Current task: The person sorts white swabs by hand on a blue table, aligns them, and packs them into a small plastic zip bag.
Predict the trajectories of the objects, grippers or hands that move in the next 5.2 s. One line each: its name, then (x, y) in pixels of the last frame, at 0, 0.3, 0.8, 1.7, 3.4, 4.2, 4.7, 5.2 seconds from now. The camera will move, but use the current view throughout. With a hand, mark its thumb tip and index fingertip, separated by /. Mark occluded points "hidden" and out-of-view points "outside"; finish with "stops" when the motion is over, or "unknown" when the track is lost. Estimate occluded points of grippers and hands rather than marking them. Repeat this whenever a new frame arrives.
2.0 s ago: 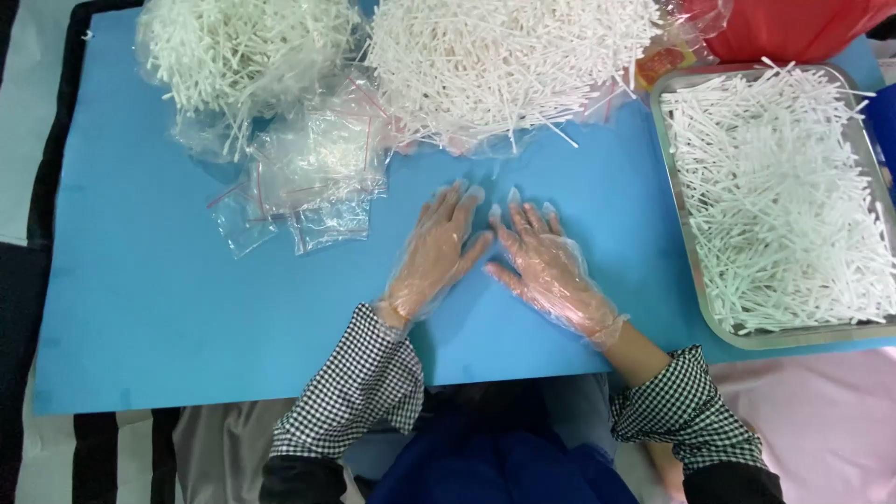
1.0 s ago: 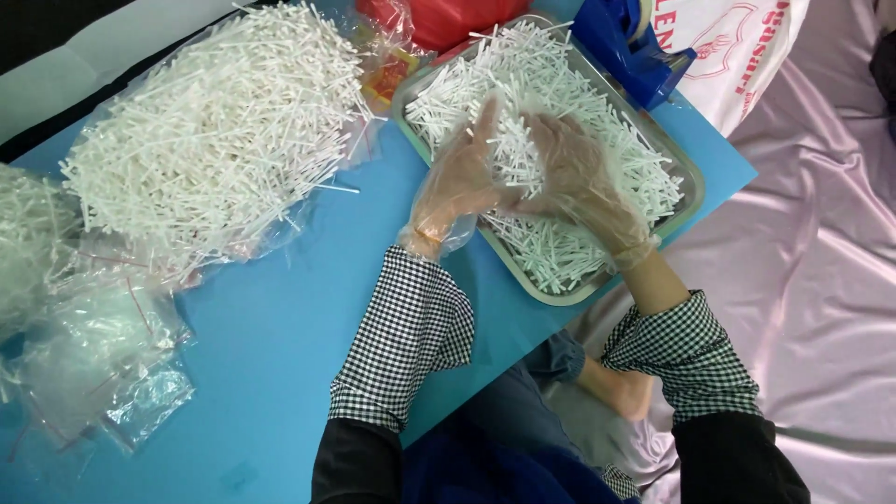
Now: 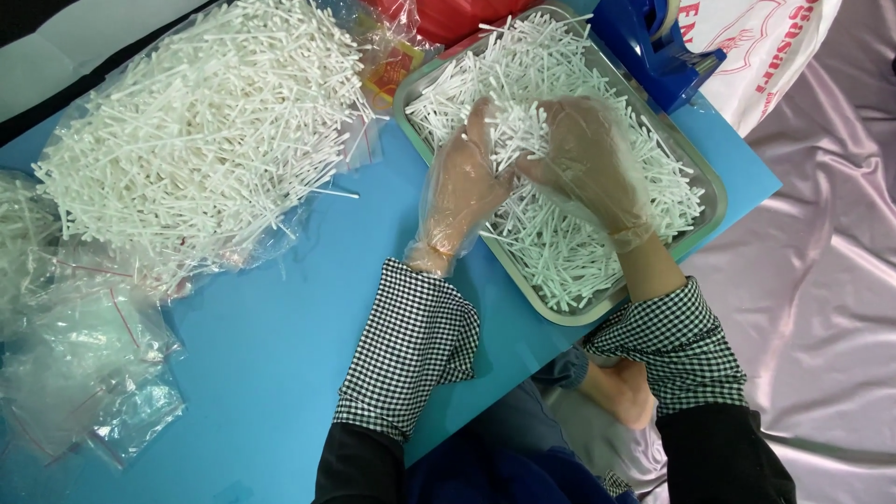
handful of white cotton swabs: (518, 133) (524, 129) (523, 115) (547, 85) (333, 220) (329, 267) (329, 266) (323, 275)
left hand: (516, 174)/(491, 105) (517, 166)/(486, 107) (515, 161)/(482, 91) (493, 157)/(462, 75) (328, 251)/(305, 224) (342, 279)/(291, 233) (343, 296)/(302, 251) (333, 299)/(274, 255)
right hand: (516, 165)/(545, 128) (537, 141)/(563, 155) (536, 134)/(548, 115) (546, 104)/(560, 91) (369, 227)/(375, 209) (370, 329)/(357, 229) (356, 305)/(329, 237) (323, 246)/(345, 184)

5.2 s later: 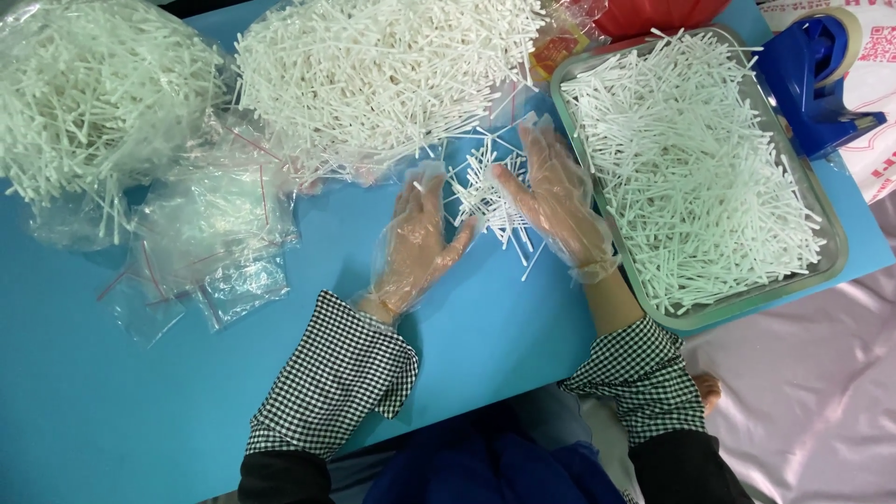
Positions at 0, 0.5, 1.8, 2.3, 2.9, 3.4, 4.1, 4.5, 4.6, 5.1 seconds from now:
small bundle of white cotton swabs: hidden hidden (517, 166) (538, 148) (542, 146) (537, 148) (488, 172) (461, 166) (456, 168) (407, 211)
left hand: (479, 224)/(444, 167) (499, 221)/(484, 151) (483, 213)/(467, 163) (489, 205)/(471, 151) (539, 262)/(497, 178) (530, 239)/(490, 171) (512, 191)/(500, 147) (486, 163)/(493, 145) (476, 163)/(487, 151) (417, 208)/(443, 199)
right hand: (493, 171)/(522, 125) (492, 184)/(505, 123) (511, 176)/(520, 171) (533, 164)/(529, 162) (532, 160)/(524, 164) (529, 161)/(521, 157) (502, 188)/(501, 174) (485, 196)/(485, 174) (483, 197)/(480, 175) (465, 200)/(469, 156)

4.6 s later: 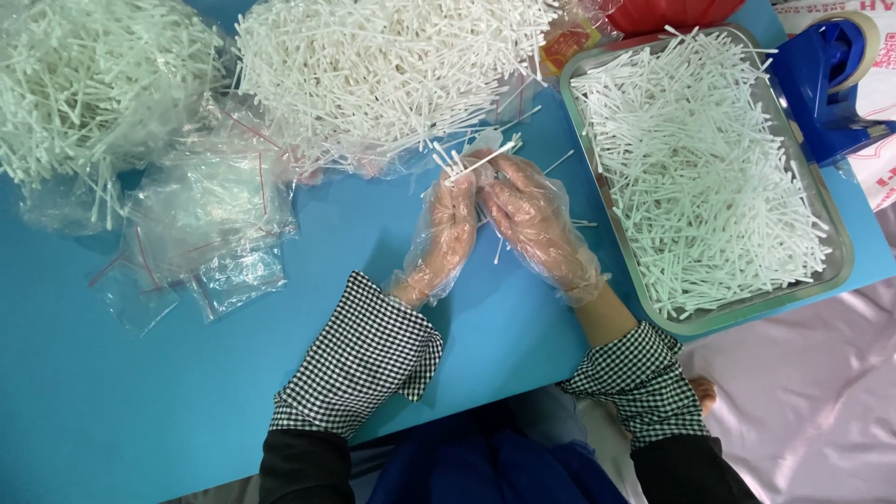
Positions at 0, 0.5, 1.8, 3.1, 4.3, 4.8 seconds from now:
small bundle of white cotton swabs: (459, 167) (408, 210) (309, 207) hidden (394, 273) (401, 260)
left hand: (481, 163)/(492, 151) (418, 208)/(445, 199) (315, 198)/(355, 221) (418, 259)/(422, 247) (427, 278)/(424, 249) (408, 268)/(411, 293)
right hand: (485, 196)/(483, 174) (467, 201)/(473, 156) (418, 238)/(427, 231) (391, 267)/(375, 242) (406, 265)/(401, 254) (404, 262)/(394, 234)

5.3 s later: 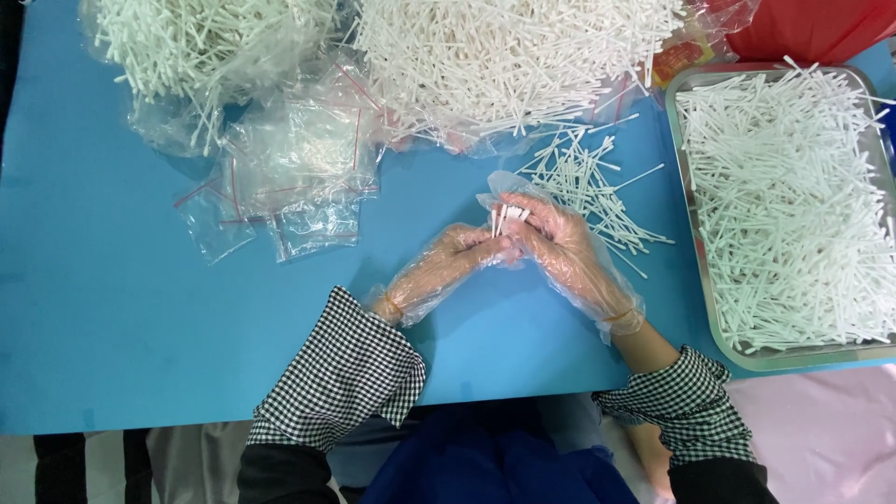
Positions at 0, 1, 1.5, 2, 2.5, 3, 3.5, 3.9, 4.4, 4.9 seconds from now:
small bundle of white cotton swabs: (507, 223) (490, 206) (487, 204) (513, 227) (507, 236) (502, 246) (497, 243) (492, 238) (484, 226) (470, 215)
left hand: (519, 235)/(517, 267) (508, 212)/(515, 230) (504, 207)/(506, 230) (520, 238)/(525, 261) (510, 250)/(515, 244) (528, 240)/(533, 260) (508, 240)/(519, 254) (500, 238)/(515, 247) (494, 225)/(508, 234) (489, 206)/(503, 224)
right hand: (512, 217)/(499, 200) (560, 176)/(561, 165) (533, 192)/(546, 148) (500, 230)/(488, 200) (485, 238)/(475, 223) (497, 234)/(485, 198) (495, 243)/(501, 184) (499, 242)/(516, 186) (537, 199)/(543, 174) (510, 227)/(510, 215)

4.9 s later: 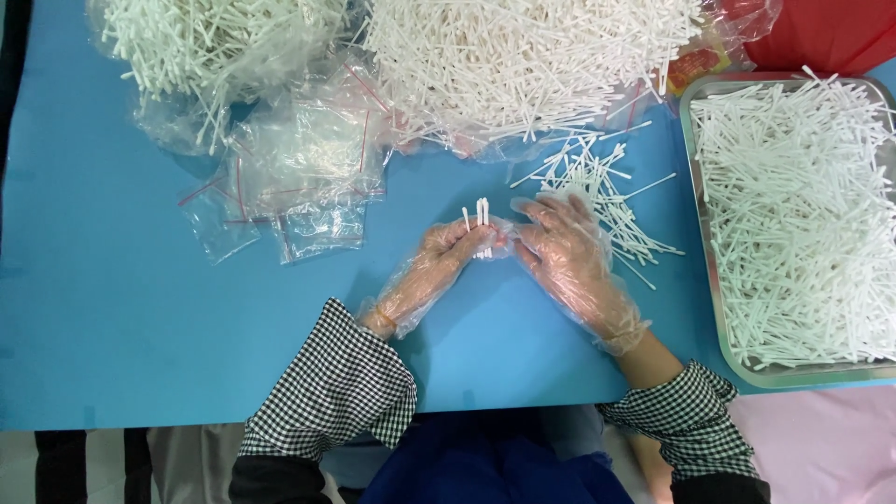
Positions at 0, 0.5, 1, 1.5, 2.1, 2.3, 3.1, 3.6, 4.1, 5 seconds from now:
small bundle of white cotton swabs: (480, 227) (495, 250) (494, 261) (505, 264) (472, 227) (475, 229) (499, 248) (495, 265) (468, 267) (390, 240)
left hand: (500, 219)/(514, 237) (501, 258)/(512, 265) (511, 260)/(485, 282) (517, 261)/(522, 279) (488, 217)/(503, 225) (489, 227)/(508, 233) (510, 255)/(509, 261) (503, 262)/(515, 273) (477, 285)/(467, 289) (376, 278)/(369, 249)
right hand: (519, 237)/(519, 225) (502, 252)/(489, 225) (501, 256)/(494, 233) (522, 237)/(526, 228) (495, 245)/(490, 246) (490, 261)/(486, 248) (486, 249)/(480, 227) (480, 263)/(477, 221) (458, 241)/(449, 229) (394, 239)/(387, 195)

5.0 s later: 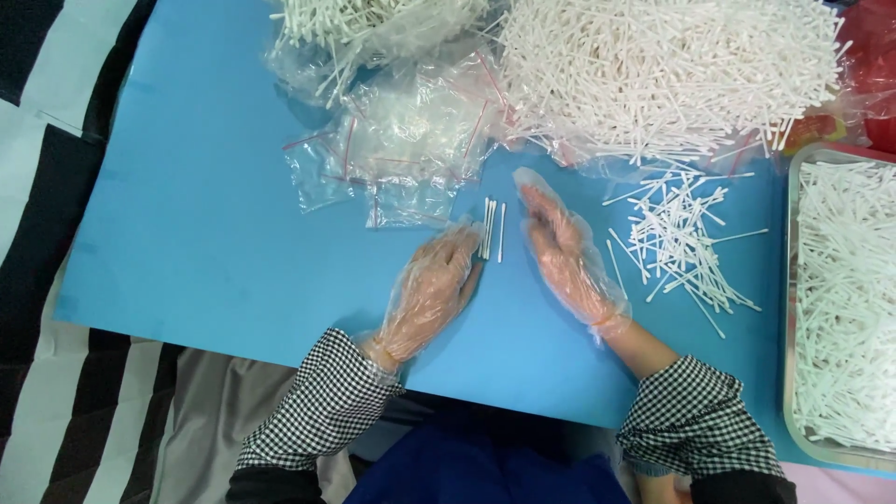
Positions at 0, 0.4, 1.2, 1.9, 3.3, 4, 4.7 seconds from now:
small bundle of white cotton swabs: hidden hidden hidden (698, 216) (642, 221) (635, 242) hidden
left hand: (475, 263)/(480, 234) (488, 262)/(495, 233) (654, 257)/(671, 223) (662, 254)/(671, 233) (669, 224)/(681, 226) (653, 236)/(662, 257) (639, 262)/(636, 272)
right hand: (510, 229)/(510, 186) (504, 240)/(518, 196) (683, 242)/(701, 214) (695, 226)/(715, 211) (639, 242)/(641, 226) (611, 300)/(619, 292) (623, 265)/(628, 231)

